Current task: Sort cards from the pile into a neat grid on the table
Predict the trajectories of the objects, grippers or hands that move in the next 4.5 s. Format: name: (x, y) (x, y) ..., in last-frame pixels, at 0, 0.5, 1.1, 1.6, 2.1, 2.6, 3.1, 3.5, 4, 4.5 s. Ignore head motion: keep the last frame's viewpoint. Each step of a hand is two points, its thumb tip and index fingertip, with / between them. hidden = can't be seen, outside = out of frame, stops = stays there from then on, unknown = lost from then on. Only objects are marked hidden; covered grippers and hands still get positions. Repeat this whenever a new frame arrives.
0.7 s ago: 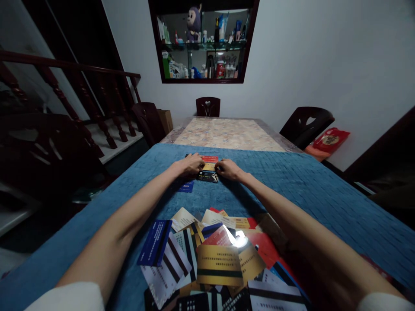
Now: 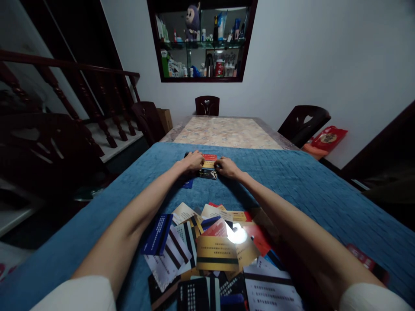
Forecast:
blue card: (158, 234) (158, 234) (158, 234) (163, 225) (164, 226) (164, 226) (163, 228) (167, 234) (168, 230) (176, 223)
left hand: (200, 166)/(201, 168) (198, 170)/(200, 169) (175, 202)/(178, 197) (172, 235)/(171, 226) (169, 241)/(164, 227) (168, 240)/(167, 219) (160, 243)/(171, 219) (159, 251)/(166, 238) (161, 241)/(166, 242) (162, 224)/(169, 223)
right hand: (217, 168)/(214, 166) (217, 174)/(212, 170) (210, 201)/(203, 197) (173, 266)/(169, 252) outside/(164, 255) (163, 287)/(166, 250) (173, 257)/(176, 244) (181, 246)/(182, 234) (182, 230)/(182, 231) (194, 221)/(184, 210)

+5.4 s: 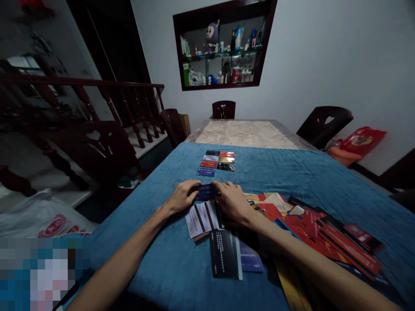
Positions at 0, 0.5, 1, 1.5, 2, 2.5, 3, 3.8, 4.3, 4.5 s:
blue card: (206, 192) (204, 190) (203, 187) (204, 186) (204, 180) (203, 170) stops
left hand: (197, 191)/(202, 185) (196, 189)/(201, 182) (194, 185)/(200, 182) (195, 187)/(199, 180) (196, 187)/(200, 175) (194, 175)/(200, 166) (198, 175)/(203, 168) (198, 174)/(203, 172) stops
right hand: (219, 196)/(211, 185) (217, 193)/(210, 180) (213, 193)/(207, 179) (214, 189)/(209, 180) (214, 190)/(211, 177) (210, 177)/(209, 168) stops

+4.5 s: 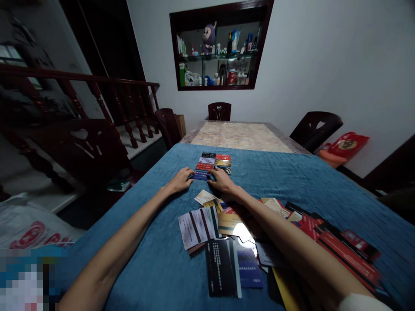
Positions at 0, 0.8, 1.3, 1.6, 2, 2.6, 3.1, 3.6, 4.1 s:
black card with cream back: (204, 197) (204, 197) (204, 197) (203, 196) (203, 193) (206, 193) (204, 190) stops
left hand: (192, 180)/(196, 176) (200, 204)/(211, 195) (198, 203)/(207, 197) (199, 199)/(203, 196) (199, 196)/(202, 193) (199, 190)/(200, 195) (195, 192)/(201, 189) (195, 195)/(202, 183) (195, 193)/(200, 182)
right hand: (208, 181)/(207, 174) (215, 197)/(212, 193) (213, 202)/(211, 200) (210, 202)/(210, 198) (210, 201)/(208, 196) (214, 192)/(213, 195) (217, 192)/(211, 186) (219, 195)/(211, 183) (219, 195)/(211, 182)

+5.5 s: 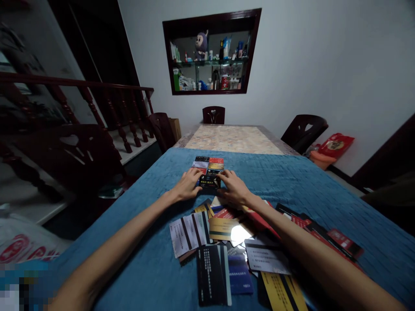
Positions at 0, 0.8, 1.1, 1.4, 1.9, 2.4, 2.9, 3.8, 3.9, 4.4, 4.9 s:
black card with cream back: (209, 181) (215, 172) stops
pale lavender card: (184, 235) (184, 235) (184, 235) (184, 235) (184, 235) (184, 235) (184, 235) (184, 235) (184, 235) (180, 237) (182, 222)
left hand: (200, 188)/(205, 176) (207, 177)/(210, 173) (208, 177)/(210, 173) (208, 176)/(211, 173) (208, 176)/(211, 174) (208, 176)/(212, 175) (208, 180)/(212, 177) (193, 211)/(196, 204) (190, 222)/(192, 212) (176, 241)/(187, 220) (177, 222)/(184, 210)
right hand: (219, 190)/(215, 178) (222, 178)/(220, 174) (223, 178)/(221, 175) (223, 178)/(221, 175) (223, 177)/(221, 175) (224, 177)/(221, 174) (227, 178)/(223, 173) (214, 209)/(211, 209) (204, 219)/(201, 218) (188, 239)/(190, 230) (186, 224)/(190, 216)

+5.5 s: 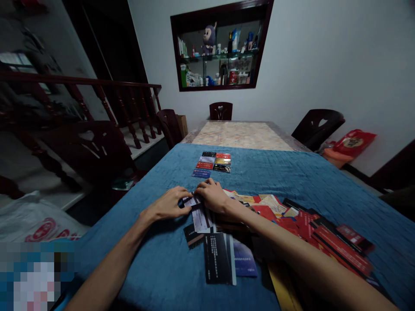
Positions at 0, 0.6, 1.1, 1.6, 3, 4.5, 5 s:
pale lavender card: (193, 201) (195, 197) (198, 193) (198, 193) (198, 186) (205, 161) (207, 156)
left hand: (190, 208)/(196, 200) (186, 203)/(195, 198) (186, 193)/(191, 194) (187, 193)/(193, 190) (188, 190)/(192, 179) (197, 165)/(201, 161) (200, 159)/(203, 156)
right hand: (204, 199)/(194, 195) (203, 193)/(200, 193) (208, 188)/(203, 188) (211, 189)/(205, 186) (210, 187)/(205, 178) (212, 167)/(210, 159) (213, 160)/(212, 156)

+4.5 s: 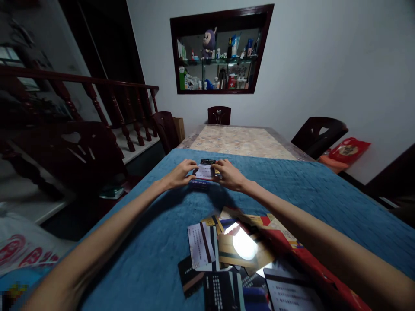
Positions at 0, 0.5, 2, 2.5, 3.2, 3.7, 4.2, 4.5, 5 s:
left hand: (196, 177)/(201, 172) (199, 168)/(202, 165) (200, 168)/(204, 168) (199, 166)/(202, 167) (206, 182)/(210, 184) (227, 243)/(231, 244) (209, 304)/(240, 292) (209, 303)/(238, 286) (215, 273)/(233, 284)
right hand: (213, 179)/(210, 170) (213, 170)/(212, 164) (214, 171)/(213, 170) (218, 171)/(215, 169) (230, 186)/(226, 185) (237, 221)/(233, 220) (235, 242)/(231, 239) (233, 248)/(228, 243) (233, 246)/(230, 246)

